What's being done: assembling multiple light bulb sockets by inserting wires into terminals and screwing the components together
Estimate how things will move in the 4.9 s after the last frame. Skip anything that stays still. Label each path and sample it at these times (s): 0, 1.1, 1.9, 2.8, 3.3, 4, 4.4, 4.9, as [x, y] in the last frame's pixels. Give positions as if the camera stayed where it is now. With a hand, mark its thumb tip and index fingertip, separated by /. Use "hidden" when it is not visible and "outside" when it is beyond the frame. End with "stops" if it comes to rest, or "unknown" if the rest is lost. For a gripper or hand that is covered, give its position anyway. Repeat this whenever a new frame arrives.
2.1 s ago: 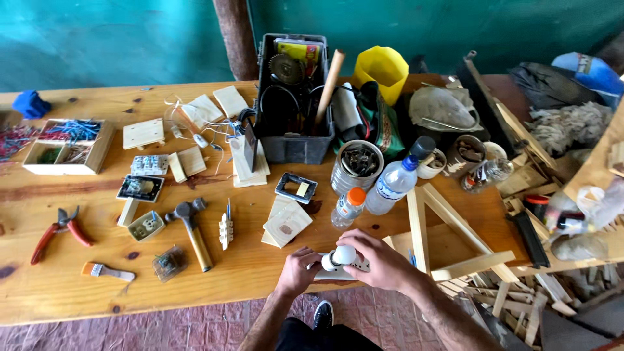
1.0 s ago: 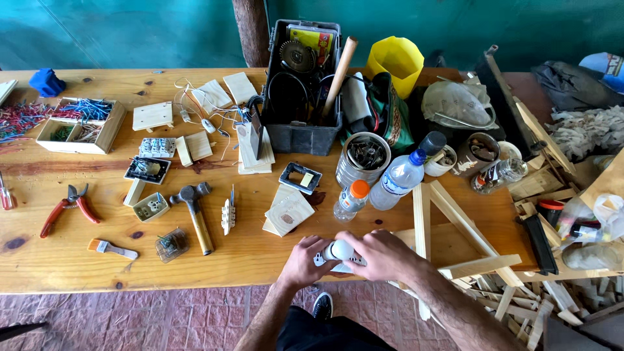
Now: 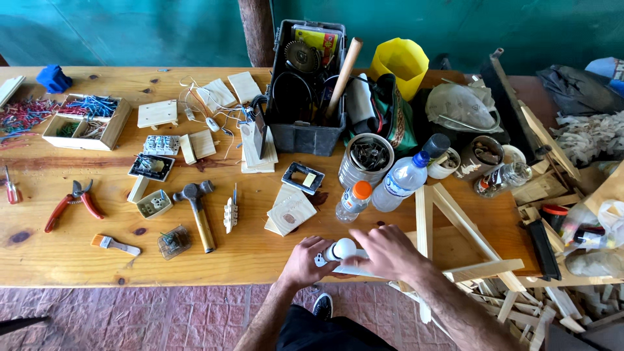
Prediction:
left hand: [342, 262]/[336, 247] [339, 262]/[337, 245] [347, 258]/[340, 253] [355, 264]/[339, 252] [346, 258]/[340, 253] stops
right hand: [340, 259]/[366, 253] [335, 250]/[356, 252] [358, 264]/[347, 250] [342, 265]/[354, 247] [350, 266]/[350, 246] [352, 266]/[350, 249] [337, 262]/[357, 248] [336, 254]/[357, 250]

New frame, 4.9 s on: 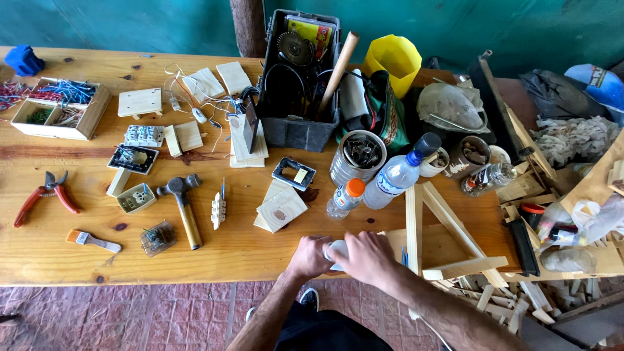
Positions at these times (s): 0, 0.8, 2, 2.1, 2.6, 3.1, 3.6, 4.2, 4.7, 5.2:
right hand: [327, 253]/[348, 249] [324, 256]/[342, 252] [339, 252]/[336, 253] [341, 259]/[334, 246] [352, 254]/[337, 255] [336, 263]/[340, 236] [329, 255]/[347, 243] [327, 260]/[340, 245] [332, 261]/[334, 243] [327, 251]/[336, 244]

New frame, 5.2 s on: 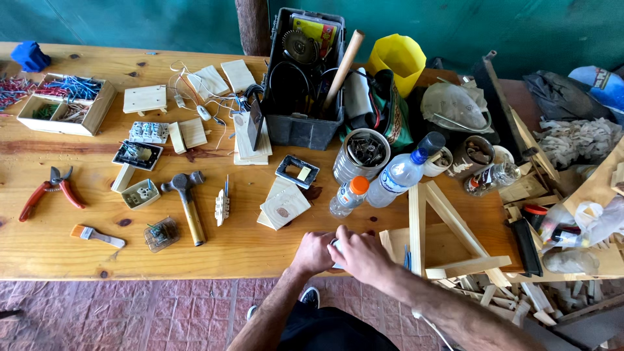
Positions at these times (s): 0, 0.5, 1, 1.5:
right hand: [330, 248]/[339, 241] [361, 240]/[357, 229] [374, 274]/[368, 244] [374, 275]/[367, 246]

